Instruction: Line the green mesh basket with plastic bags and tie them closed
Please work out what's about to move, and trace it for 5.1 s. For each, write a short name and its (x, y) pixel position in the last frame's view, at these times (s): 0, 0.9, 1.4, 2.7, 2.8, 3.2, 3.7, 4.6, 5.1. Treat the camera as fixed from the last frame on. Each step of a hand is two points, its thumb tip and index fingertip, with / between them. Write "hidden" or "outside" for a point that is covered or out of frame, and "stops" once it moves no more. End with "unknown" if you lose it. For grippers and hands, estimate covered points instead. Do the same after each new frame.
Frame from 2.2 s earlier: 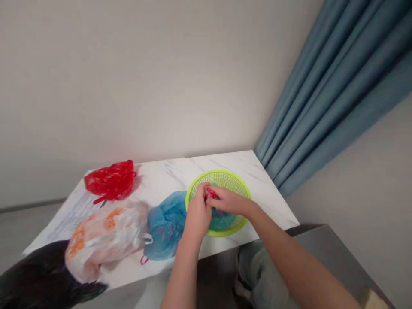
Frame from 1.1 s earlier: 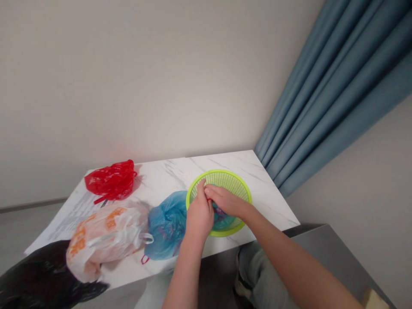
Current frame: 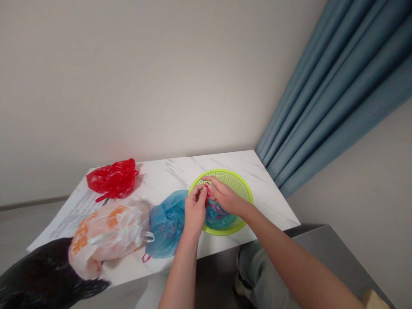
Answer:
blue drawstring plastic bag: (220, 214) (219, 213) (218, 213) (217, 212) (217, 211) (211, 205) (213, 203) (221, 210) (203, 178)
left hand: (207, 188)/(209, 189) (215, 194)/(209, 185) (212, 193)/(205, 196) (205, 191)/(206, 196) (205, 190)/(206, 193) (180, 189)/(179, 186) (178, 186)/(174, 185) (219, 186)/(218, 180) (93, 55)/(103, 52)
right hand: (208, 186)/(200, 181) (212, 182)/(206, 181) (210, 187)/(207, 185) (209, 192)/(208, 195) (208, 193)/(208, 197) (229, 176)/(231, 185) (226, 174)/(233, 178) (216, 193)/(215, 172) (249, 167)/(248, 165)

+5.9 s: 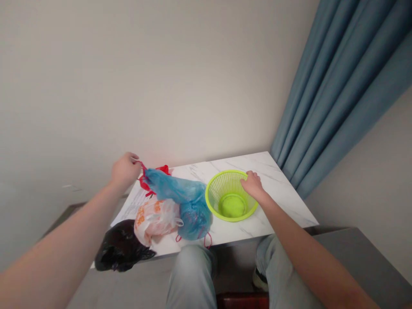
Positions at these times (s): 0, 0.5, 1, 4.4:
green mesh basket: (232, 197) (232, 197) (233, 198) (213, 197)
blue drawstring plastic bag: (194, 220) (197, 221) (202, 222) (214, 189)
left hand: (136, 164)/(136, 161) (196, 200)/(191, 194) (207, 221)/(199, 208) (216, 183)/(209, 178)
right hand: (243, 180)/(247, 174) (243, 183)/(249, 178) (247, 184)/(251, 181) (232, 180)/(232, 181)

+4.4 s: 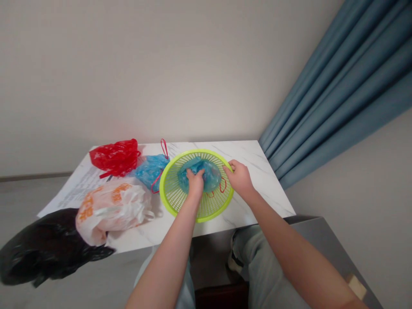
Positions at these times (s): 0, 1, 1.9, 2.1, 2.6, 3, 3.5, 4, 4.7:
green mesh basket: (197, 185) (208, 187) (223, 171) (226, 171) (231, 172) stops
blue drawstring plastic bag: (199, 176) (213, 185) (170, 156) (173, 157) (181, 171) (181, 200) (208, 247) (202, 231) (204, 237)
left hand: (203, 169)/(193, 162) (216, 201)/(221, 196) (155, 164)/(157, 154) (154, 166)/(158, 153) (160, 176)/(170, 172) (170, 206)/(166, 196) (190, 227)/(192, 219) (189, 222)/(186, 220) (178, 221)/(179, 214)
right hand: (224, 168)/(224, 169) (230, 164)/(228, 163) (247, 160)/(246, 160) (251, 162)/(251, 159) (205, 182)/(200, 164) (202, 209)/(200, 210) (218, 224)/(218, 229) (214, 227)/(213, 218) (214, 227)/(220, 229)

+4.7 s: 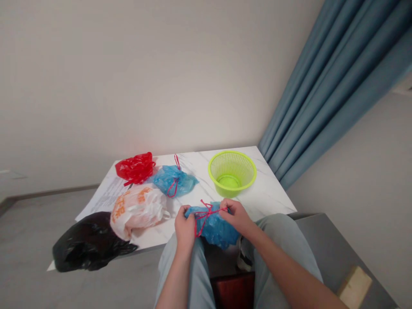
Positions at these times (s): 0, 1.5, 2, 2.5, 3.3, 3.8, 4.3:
blue drawstring plastic bag: (214, 225) (212, 230) (220, 214) (222, 212) (228, 215) (253, 147) (241, 140)
left hand: (191, 214)/(192, 210) (200, 210)/(202, 213) (175, 216)/(174, 208) (174, 214)/(167, 210) (180, 211)/(175, 223) (175, 152)/(187, 158) (213, 179)/(217, 178)
right hand: (220, 214)/(226, 216) (217, 220)/(214, 214) (258, 191)/(259, 186) (256, 186)/(258, 187) (294, 154)/(289, 173) (368, 88)/(346, 89) unknown

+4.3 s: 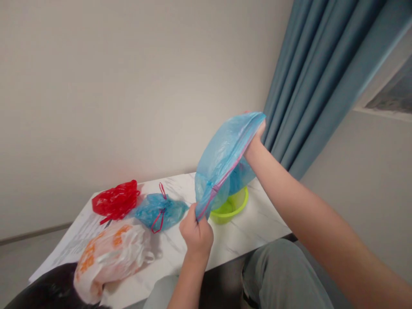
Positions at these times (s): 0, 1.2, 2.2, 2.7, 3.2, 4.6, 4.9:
blue drawstring plastic bag: (225, 165) (209, 198) (214, 206) stops
left hand: (199, 212)/(204, 209) (190, 193)/(193, 195) (189, 197)/(191, 206) (192, 196)/(191, 194) (191, 192)/(191, 194) (189, 189)/(188, 189) (193, 189)/(189, 189)

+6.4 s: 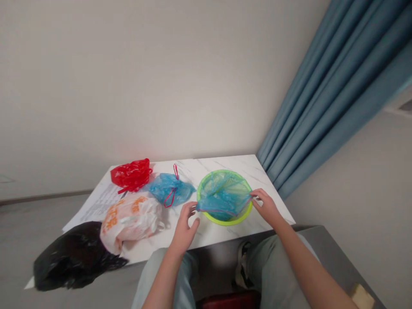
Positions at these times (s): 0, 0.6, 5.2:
blue drawstring plastic bag: (224, 196) (223, 203) (226, 214)
left hand: (199, 215)/(199, 203) (203, 226)/(205, 222) (212, 219)/(211, 215)
right hand: (252, 200)/(248, 196) (253, 206)/(250, 210) unknown

